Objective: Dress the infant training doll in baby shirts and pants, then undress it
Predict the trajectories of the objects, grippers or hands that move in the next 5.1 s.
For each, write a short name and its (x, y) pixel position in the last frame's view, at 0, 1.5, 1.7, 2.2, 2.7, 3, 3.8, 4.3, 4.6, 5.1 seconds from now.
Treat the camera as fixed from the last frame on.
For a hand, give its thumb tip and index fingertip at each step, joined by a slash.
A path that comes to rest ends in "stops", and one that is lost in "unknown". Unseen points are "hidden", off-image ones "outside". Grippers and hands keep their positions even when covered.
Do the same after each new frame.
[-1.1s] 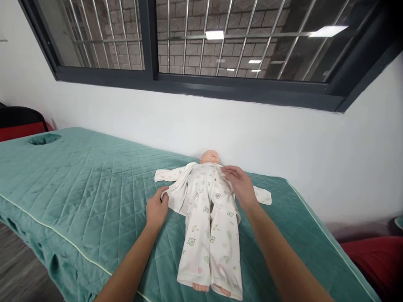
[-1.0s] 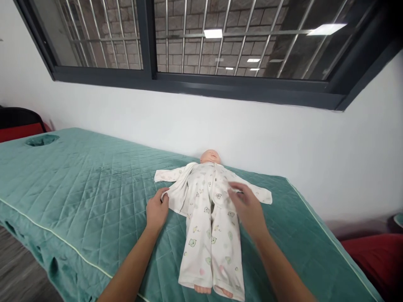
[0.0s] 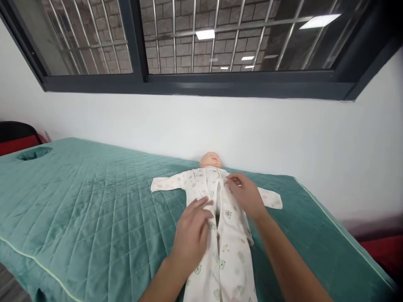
white printed baby shirt: (208, 189) (216, 200) (215, 200) (216, 200) (214, 201) stops
left hand: (202, 218)/(213, 219) (212, 170)/(215, 171) (211, 169)/(214, 172) (214, 166)/(214, 168) (214, 170)/(214, 170) (214, 169)/(214, 170) (216, 169)/(213, 167) (211, 172)/(215, 171) stops
right hand: (229, 179)/(227, 179) (220, 173)/(221, 174) (220, 173)/(219, 174) (219, 167)/(217, 169) (216, 169)/(215, 170) (216, 169)/(216, 170) (212, 174)/(214, 171) (222, 166)/(220, 168) stops

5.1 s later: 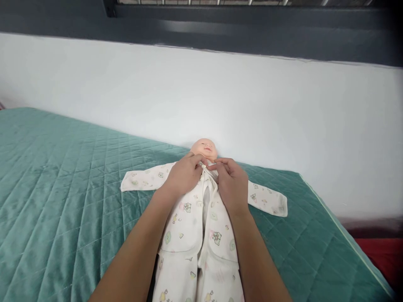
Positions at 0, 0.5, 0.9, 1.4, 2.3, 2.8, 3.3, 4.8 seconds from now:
white printed baby shirt: (202, 213) (202, 209) (200, 208) (198, 206) (203, 206) (201, 210) (199, 210) (199, 205)
left hand: (199, 166)/(208, 166) (203, 167)/(207, 164) (191, 173)/(197, 171) (201, 181)/(203, 184) (205, 182)/(206, 183) (207, 184)/(202, 181) (201, 187)/(199, 181) (205, 214)/(203, 211)
right hand: (219, 163)/(213, 164) (213, 165)/(209, 164) (219, 187)/(215, 179) (209, 183)/(212, 183) (216, 184)/(211, 182) (204, 195)/(206, 186) (207, 202)/(207, 181) (204, 213)/(206, 209)

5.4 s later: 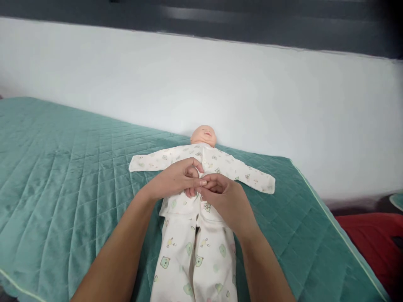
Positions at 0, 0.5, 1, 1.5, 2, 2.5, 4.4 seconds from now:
left hand: (207, 181)/(203, 175) (199, 185)/(202, 175) (167, 160)/(167, 151) (137, 169)/(137, 157) (126, 171)/(132, 162) (122, 184)/(125, 173) outside
right hand: (198, 186)/(199, 185) (224, 171)/(222, 170) (235, 171)/(236, 162) (264, 200)/(276, 191) (263, 201)/(274, 194) (268, 203)/(285, 198) outside

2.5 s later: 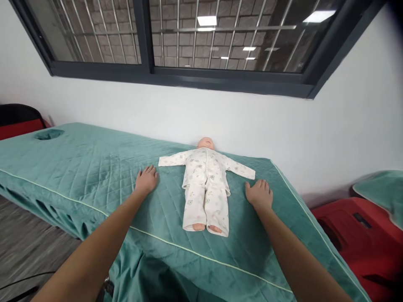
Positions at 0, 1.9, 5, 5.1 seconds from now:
left hand: (157, 173)/(157, 168) (205, 231)/(211, 219) (197, 193)/(199, 189) (195, 185)/(198, 179)
right hand: (249, 182)/(261, 180) (226, 231)/(225, 219) (273, 201)/(276, 192) (270, 203)/(276, 192)

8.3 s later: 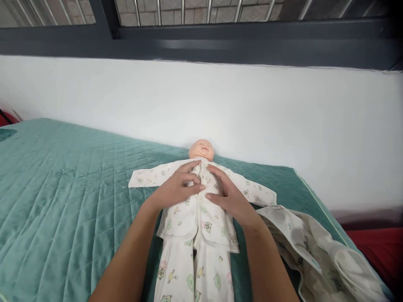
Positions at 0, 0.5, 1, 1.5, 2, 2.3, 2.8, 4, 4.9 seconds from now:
white printed baby shirt: (200, 201) (197, 200) (198, 200) (198, 200) (195, 192) (196, 190) (197, 190) (185, 189) (172, 192)
left hand: (204, 186)/(200, 193) (197, 203)/(199, 200) (197, 204)/(201, 198) (200, 201)/(198, 198) (167, 164)/(167, 168) (162, 170)/(161, 170) (174, 169)/(173, 162) (164, 168)/(163, 164) (154, 169)/(160, 163)
right hand: (208, 191)/(208, 167) (202, 198)/(205, 167) (199, 198)/(203, 167) (200, 197)/(201, 192) (231, 173)/(232, 172) (233, 176)/(235, 178) (227, 179)/(229, 170) (183, 167)/(181, 161) (175, 168)/(175, 165)

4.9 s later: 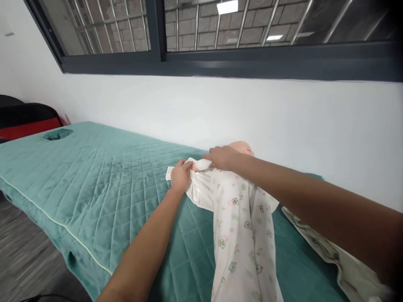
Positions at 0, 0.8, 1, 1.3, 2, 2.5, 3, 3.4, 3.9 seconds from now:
white printed baby shirt: (205, 188) (201, 190) (202, 190) (232, 187) (265, 194) (264, 195) (263, 199) (263, 205) (261, 202)
infant training doll: (239, 201) (236, 200) (238, 197) (237, 196) (237, 196) (237, 196) (230, 198) (223, 193) (222, 193)
left hand: (188, 166)/(193, 162) (193, 169)/(196, 159) (197, 170)/(199, 158) (197, 170)/(199, 159) (190, 168)/(191, 160) (187, 172)/(189, 162) (261, 179)/(261, 178) (265, 183)/(264, 180) (256, 181)/(259, 175)
right hand: (210, 166)/(209, 163) (203, 168)/(199, 162) (215, 157)/(210, 153) (254, 166)/(250, 162) (280, 180)/(272, 175) (277, 180)/(271, 179) (278, 181)/(271, 180) stops

